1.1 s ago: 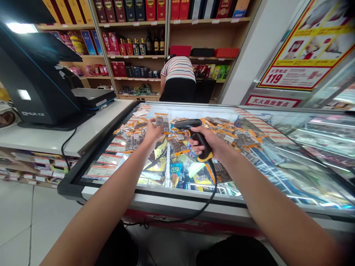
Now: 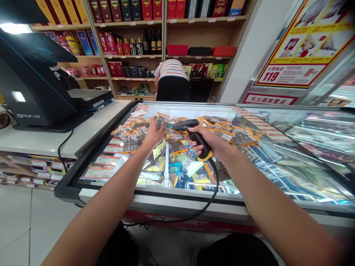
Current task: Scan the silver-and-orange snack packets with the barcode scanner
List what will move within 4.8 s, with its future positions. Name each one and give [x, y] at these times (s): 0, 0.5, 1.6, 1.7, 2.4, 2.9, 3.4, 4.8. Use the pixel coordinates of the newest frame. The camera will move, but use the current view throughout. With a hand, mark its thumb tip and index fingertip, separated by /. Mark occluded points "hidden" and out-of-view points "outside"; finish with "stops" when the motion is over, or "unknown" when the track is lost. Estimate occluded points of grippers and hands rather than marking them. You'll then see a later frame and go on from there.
black and yellow barcode scanner: [196, 135] [195, 134] [198, 132] [199, 133] [200, 137] [195, 141] [205, 127] [203, 129]
silver-and-orange snack packet: [163, 122] [161, 121] [156, 124] [152, 124] hidden hidden hidden hidden
left hand: [165, 128]/[158, 117] [161, 125]/[156, 114] [164, 131]/[164, 125] [160, 130]/[158, 127] [167, 145]/[157, 136] [161, 140]/[157, 126] [166, 136]/[172, 129] [156, 140]/[148, 137]
right hand: [187, 129]/[189, 135] [188, 128]/[189, 134] [192, 125]/[194, 130] [192, 125]/[195, 130] [190, 131]/[195, 139] [184, 136]/[193, 145] [198, 121]/[197, 125] [197, 123]/[197, 127]

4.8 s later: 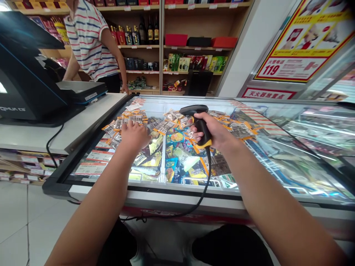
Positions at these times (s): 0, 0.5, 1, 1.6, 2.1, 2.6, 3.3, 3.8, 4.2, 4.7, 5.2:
black and yellow barcode scanner: [200, 123] [193, 130] [192, 133] [204, 120] [199, 127] [192, 132] [212, 116] [206, 119] [198, 127] [201, 123] [202, 123]
silver-and-orange snack packet: [165, 126] [169, 129] [166, 128] [161, 122] [160, 123] [154, 126] hidden hidden hidden hidden hidden
silver-and-orange snack packet: hidden hidden hidden hidden hidden hidden hidden [176, 120] [173, 128] [164, 128] [154, 127]
left hand: [151, 135]/[143, 132] [178, 146]/[175, 133] [185, 152]/[177, 132] [178, 128]/[170, 116] [174, 144]/[169, 128] [167, 149]/[164, 137] [174, 128]/[170, 122] [190, 139]/[182, 125] [198, 156]/[183, 135] [193, 151]/[174, 132] [196, 157]/[190, 134]
right hand: [194, 116]/[194, 121] [184, 124]/[186, 131] [182, 126]/[184, 136] [199, 110]/[196, 118] [190, 119]/[192, 127] [183, 125]/[187, 133] [207, 107]/[205, 113] [200, 111]/[199, 117] [190, 117]/[192, 126] [195, 113]/[195, 122] [196, 115]/[194, 122]

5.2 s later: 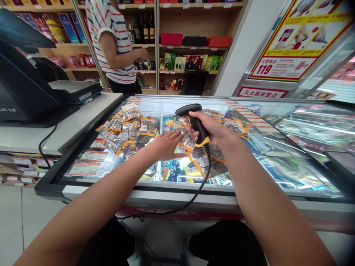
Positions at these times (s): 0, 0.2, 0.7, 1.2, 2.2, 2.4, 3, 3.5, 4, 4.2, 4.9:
black and yellow barcode scanner: [195, 122] [193, 125] [190, 128] [202, 117] [193, 128] [200, 122] [195, 127] [195, 131] [195, 132] [195, 131] [193, 128]
silver-and-orange snack packet: [179, 132] [170, 129] [169, 129] hidden hidden hidden hidden hidden hidden hidden hidden
silver-and-orange snack packet: hidden hidden hidden hidden hidden hidden [178, 134] [177, 138] [177, 139] [176, 138] [168, 125]
left hand: [189, 155]/[185, 133] [187, 152]/[176, 130] [189, 154]/[175, 131] [185, 157]/[188, 139] [167, 133]/[165, 128] [161, 134]/[158, 130] [176, 152]/[184, 137] [186, 165]/[184, 141] [187, 164]/[184, 141] [186, 161]/[184, 141] [176, 143]/[173, 131]
right hand: [189, 114]/[187, 121] [185, 117]/[185, 124] [183, 118]/[183, 126] [197, 107]/[194, 114] [184, 119]/[186, 128] [189, 116]/[193, 122] [184, 119]/[188, 126] [185, 123]/[189, 134] [185, 124]/[188, 136] [186, 122]/[188, 134] [185, 118]/[184, 128]

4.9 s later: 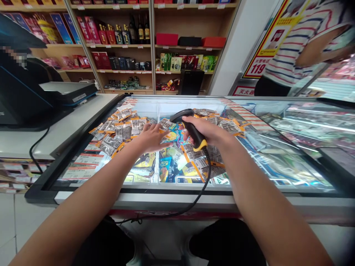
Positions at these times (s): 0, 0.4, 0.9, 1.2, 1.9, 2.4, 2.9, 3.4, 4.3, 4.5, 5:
black and yellow barcode scanner: [190, 128] [190, 129] [189, 129] [198, 125] [196, 126] [193, 130] [199, 125] [201, 121] [193, 127] [193, 129] [200, 118]
silver-and-orange snack packet: hidden [166, 122] [164, 123] [150, 120] hidden hidden hidden hidden hidden hidden hidden
silver-and-orange snack packet: hidden hidden hidden hidden hidden hidden hidden [183, 130] [174, 134] [174, 133] [166, 124]
left hand: [173, 143]/[171, 131] [177, 144]/[170, 133] [177, 142]/[168, 134] [159, 133]/[157, 128] [180, 150]/[184, 140] [181, 153]/[180, 139] [180, 149]/[184, 142] [166, 142]/[180, 138] [184, 159]/[181, 139] [185, 160]/[182, 139] [181, 137]/[175, 128]
right hand: [182, 117]/[181, 128] [180, 119]/[180, 129] [182, 119]/[183, 129] [187, 117]/[190, 124] [187, 116]/[188, 124] [184, 119]/[187, 131] [190, 117]/[192, 123] [192, 113]/[195, 121] [185, 118]/[187, 128] [184, 119]/[187, 130] [195, 109]/[193, 116]

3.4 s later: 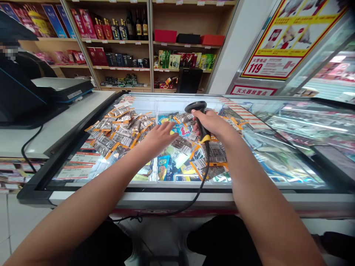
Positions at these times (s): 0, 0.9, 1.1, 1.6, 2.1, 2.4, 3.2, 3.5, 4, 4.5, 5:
black and yellow barcode scanner: [200, 119] [192, 125] [191, 127] [199, 116] [199, 118] [195, 125] [203, 117] [194, 123] [195, 122] [192, 127] [202, 122]
silver-and-orange snack packet: [181, 129] [173, 132] [172, 131] [164, 122] hidden hidden hidden hidden hidden hidden hidden
silver-and-orange snack packet: hidden hidden hidden hidden [180, 120] [171, 122] [160, 121] hidden hidden hidden hidden
silver-and-orange snack packet: hidden hidden hidden hidden hidden hidden hidden hidden [172, 122] [168, 123] [161, 120]
left hand: [164, 141]/[179, 136] [183, 158]/[179, 137] [183, 158]/[180, 137] [179, 135]/[173, 126] [184, 140]/[181, 127] [188, 145]/[180, 128] [182, 137]/[165, 130] [179, 132]/[170, 126] [182, 142]/[176, 126] [187, 148]/[178, 127] [182, 140]/[168, 128]
right hand: [191, 112]/[194, 119] [183, 116]/[186, 127] [183, 117]/[185, 129] [194, 107]/[191, 115] [192, 109]/[191, 118] [187, 117]/[189, 125] [193, 110]/[195, 117] [186, 116]/[188, 122] [188, 113]/[189, 121] [184, 117]/[184, 128] [191, 116]/[194, 123]

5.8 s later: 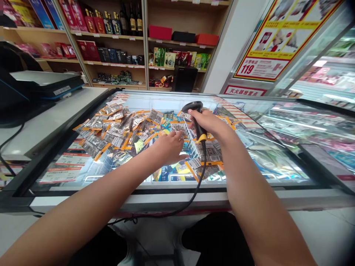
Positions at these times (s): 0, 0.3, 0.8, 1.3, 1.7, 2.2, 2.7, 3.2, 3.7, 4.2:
black and yellow barcode scanner: [196, 119] [190, 127] [190, 125] [193, 119] [192, 120] [192, 122] [192, 127] [192, 127] [197, 124] [194, 121]
silver-and-orange snack packet: [179, 130] [176, 130] [176, 130] [163, 127] hidden hidden hidden hidden hidden hidden
silver-and-orange snack packet: hidden hidden hidden hidden hidden [178, 131] [176, 130] [176, 130] [161, 119] hidden
left hand: [190, 156]/[181, 144] [191, 157]/[182, 138] [191, 157]/[182, 138] [185, 149]/[168, 136] [181, 142]/[174, 130] [190, 158]/[188, 136] [190, 159]/[186, 138] [190, 159]/[185, 139] [180, 142]/[170, 130] [193, 154]/[186, 134]
right hand: [187, 111]/[190, 120] [180, 117]/[184, 129] [181, 115]/[183, 127] [185, 111]/[186, 121] unknown

